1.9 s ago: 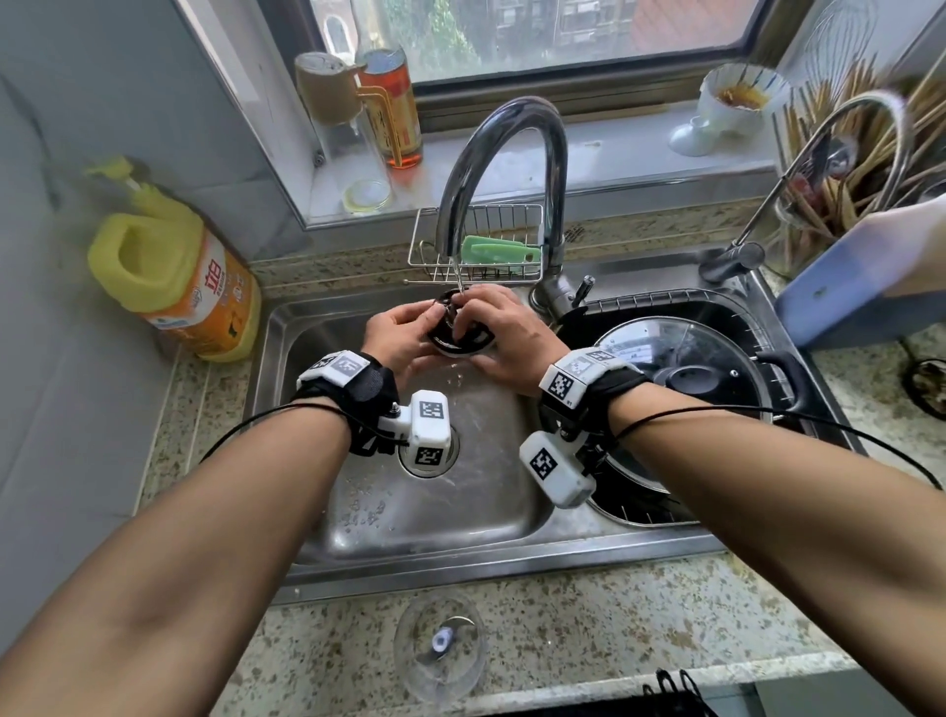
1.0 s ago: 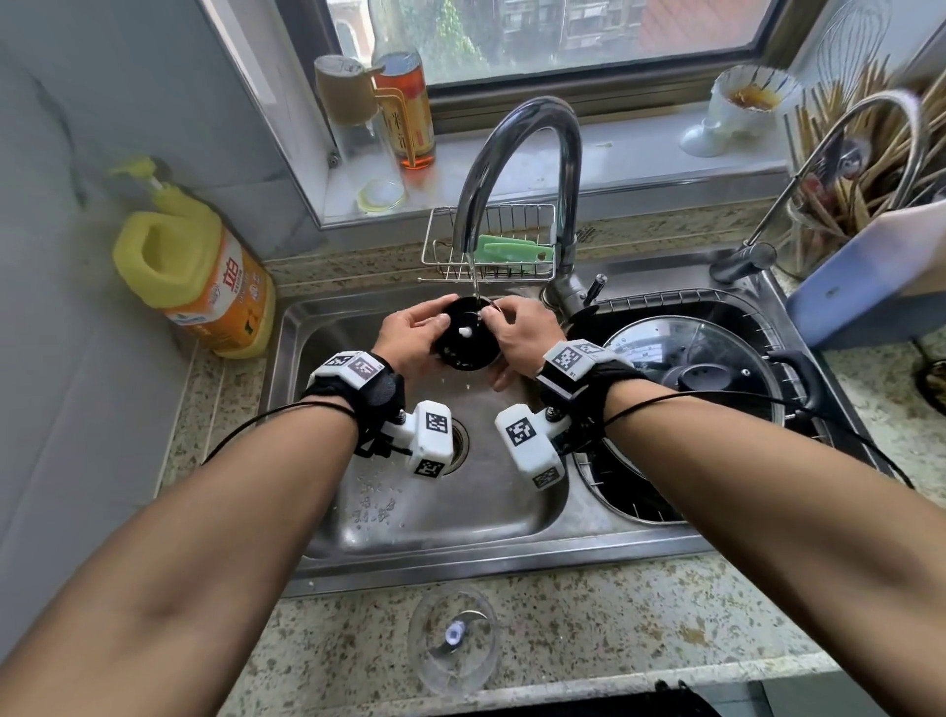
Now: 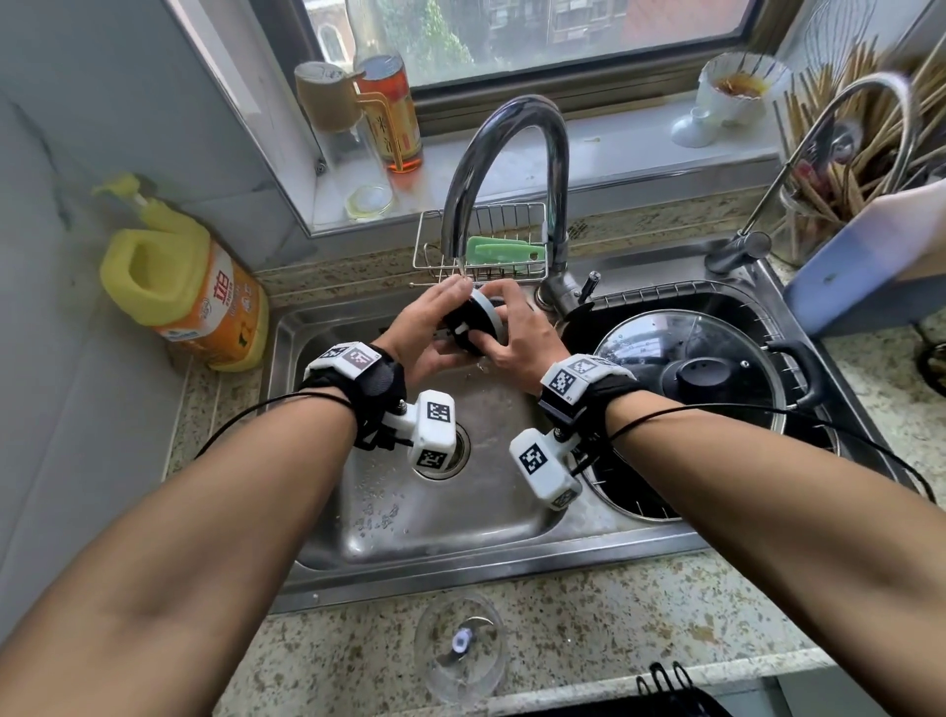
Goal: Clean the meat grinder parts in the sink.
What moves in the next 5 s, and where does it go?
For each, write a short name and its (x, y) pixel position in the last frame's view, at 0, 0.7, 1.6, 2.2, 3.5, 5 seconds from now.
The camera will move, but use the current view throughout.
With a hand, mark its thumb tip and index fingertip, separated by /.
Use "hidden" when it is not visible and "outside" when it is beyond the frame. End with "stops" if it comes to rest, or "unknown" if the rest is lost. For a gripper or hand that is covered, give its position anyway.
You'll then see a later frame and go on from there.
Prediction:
pale blue grinder lid with black underside: (476, 319) (476, 307) (452, 313) (467, 320) (450, 304) (468, 310)
left hand: (472, 289)/(477, 291) (459, 279)/(476, 282) (414, 262)/(461, 285) (447, 307)/(469, 305) (444, 290)/(445, 289) (456, 309)/(472, 279)
right hand: (470, 333)/(480, 299) (458, 316)/(490, 272) (460, 319)/(465, 289) (490, 348)/(463, 292) (509, 337)/(463, 311) (500, 350)/(465, 314)

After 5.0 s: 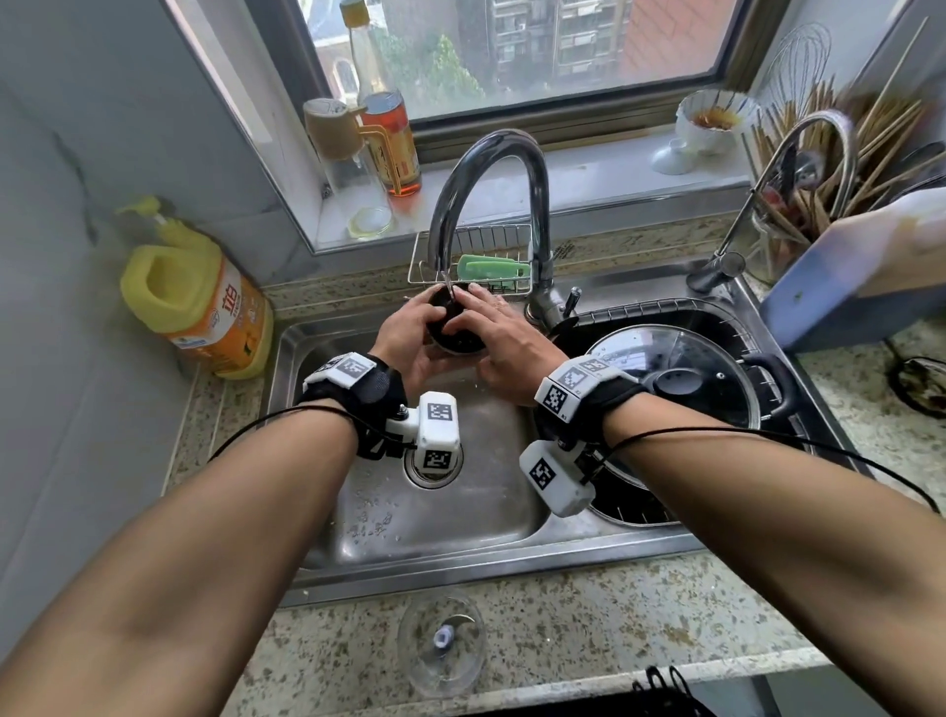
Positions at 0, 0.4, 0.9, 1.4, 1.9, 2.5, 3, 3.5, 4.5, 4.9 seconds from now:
pale blue grinder lid with black underside: (455, 321) (467, 305) (453, 302) (458, 296) (452, 307) (451, 370) (400, 405) (398, 407) (450, 448) (474, 527)
left hand: (444, 321)/(460, 293) (456, 319)/(469, 278) (453, 303)/(449, 302) (446, 273)/(463, 290) (444, 304)/(450, 300) (439, 384)/(460, 352) (407, 424)/(412, 344) (392, 457)/(386, 370) (372, 476)/(386, 434) (433, 580)/(420, 583)
right hand: (485, 358)/(453, 325) (506, 349)/(486, 327) (514, 358)/(478, 303) (555, 356)/(586, 296) (539, 355)/(581, 282) (490, 396)/(498, 331) (387, 408)/(411, 379) (365, 442)/(413, 371) (425, 481)/(453, 417) (438, 539)/(457, 488)

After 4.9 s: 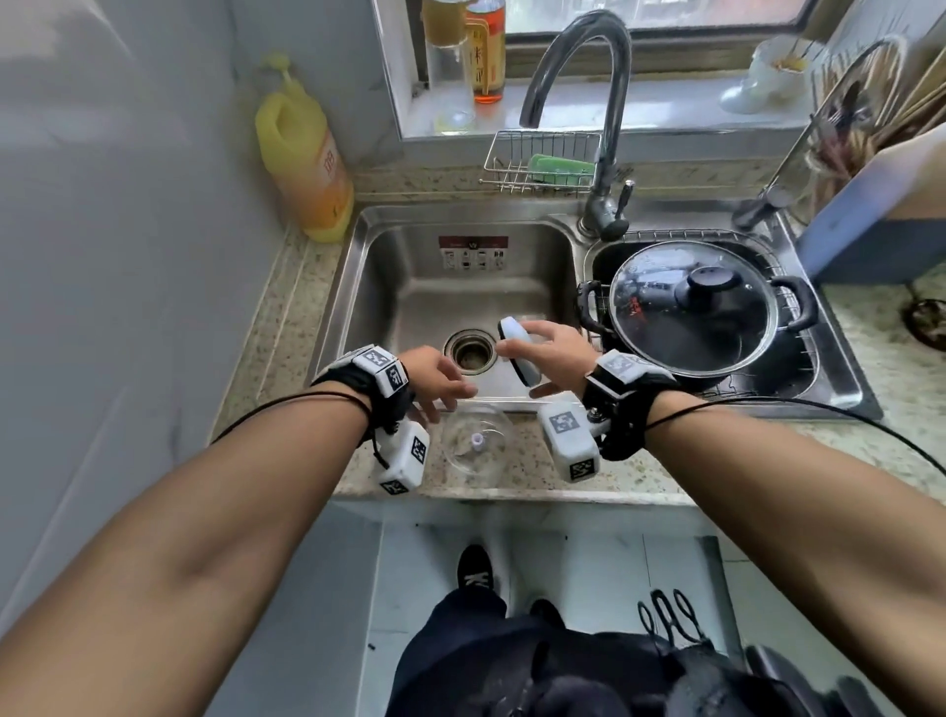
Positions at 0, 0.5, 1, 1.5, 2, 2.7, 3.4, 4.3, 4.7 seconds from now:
pale blue grinder lid with black underside: (519, 350) (521, 370) (515, 290) (507, 222) (481, 215) (459, 194) (448, 197) (447, 195) (456, 195)
clear plastic grinder bowl with blade: (477, 442) (474, 436) (475, 333) (466, 257) (447, 249) (448, 239) (448, 243) (443, 228) (448, 222)
left hand: (477, 392)/(464, 397) (447, 424)/(456, 411) (454, 322)/(458, 329) (423, 223)/(459, 242) (435, 230)/(459, 240) (451, 211)/(482, 222) (453, 211)/(489, 223) (442, 159)/(484, 191) (465, 166)/(495, 190)
right hand: (492, 344)/(507, 327) (496, 367)/(511, 347) (494, 263)/(495, 278) (492, 184)/(492, 213) (469, 170)/(471, 210) (441, 187)/(448, 176) (422, 197)/(442, 174) (422, 215)/(431, 158) (437, 220)/(452, 140)

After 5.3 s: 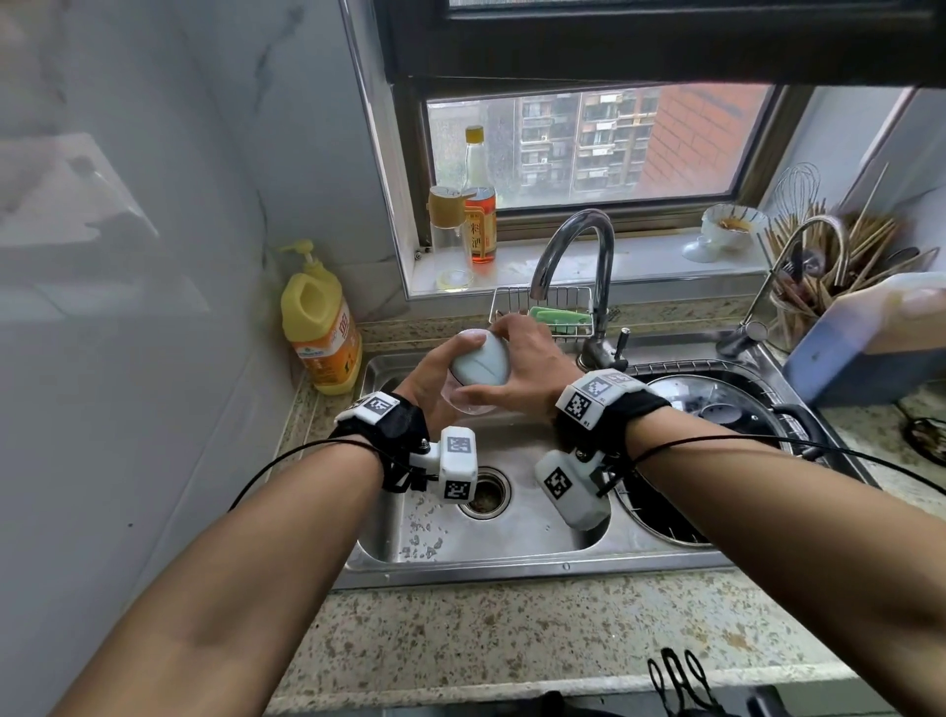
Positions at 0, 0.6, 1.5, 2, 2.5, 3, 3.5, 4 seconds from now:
pale blue grinder lid with black underside: (480, 359) (476, 357) (481, 352) (609, 369) (895, 482) outside outside outside
clear plastic grinder bowl with blade: (473, 387) (467, 383) (474, 379) (597, 398) (863, 506) outside outside outside
left hand: (489, 338)/(509, 348) (489, 333)/(506, 348) (446, 311)/(497, 341) (580, 327)/(606, 354) (884, 456)/(881, 449) outside outside outside
right hand: (459, 395)/(491, 336) (458, 399)/(480, 325) (454, 384)/(481, 318) (626, 370)/(618, 380) (929, 482)/(927, 462) outside outside outside

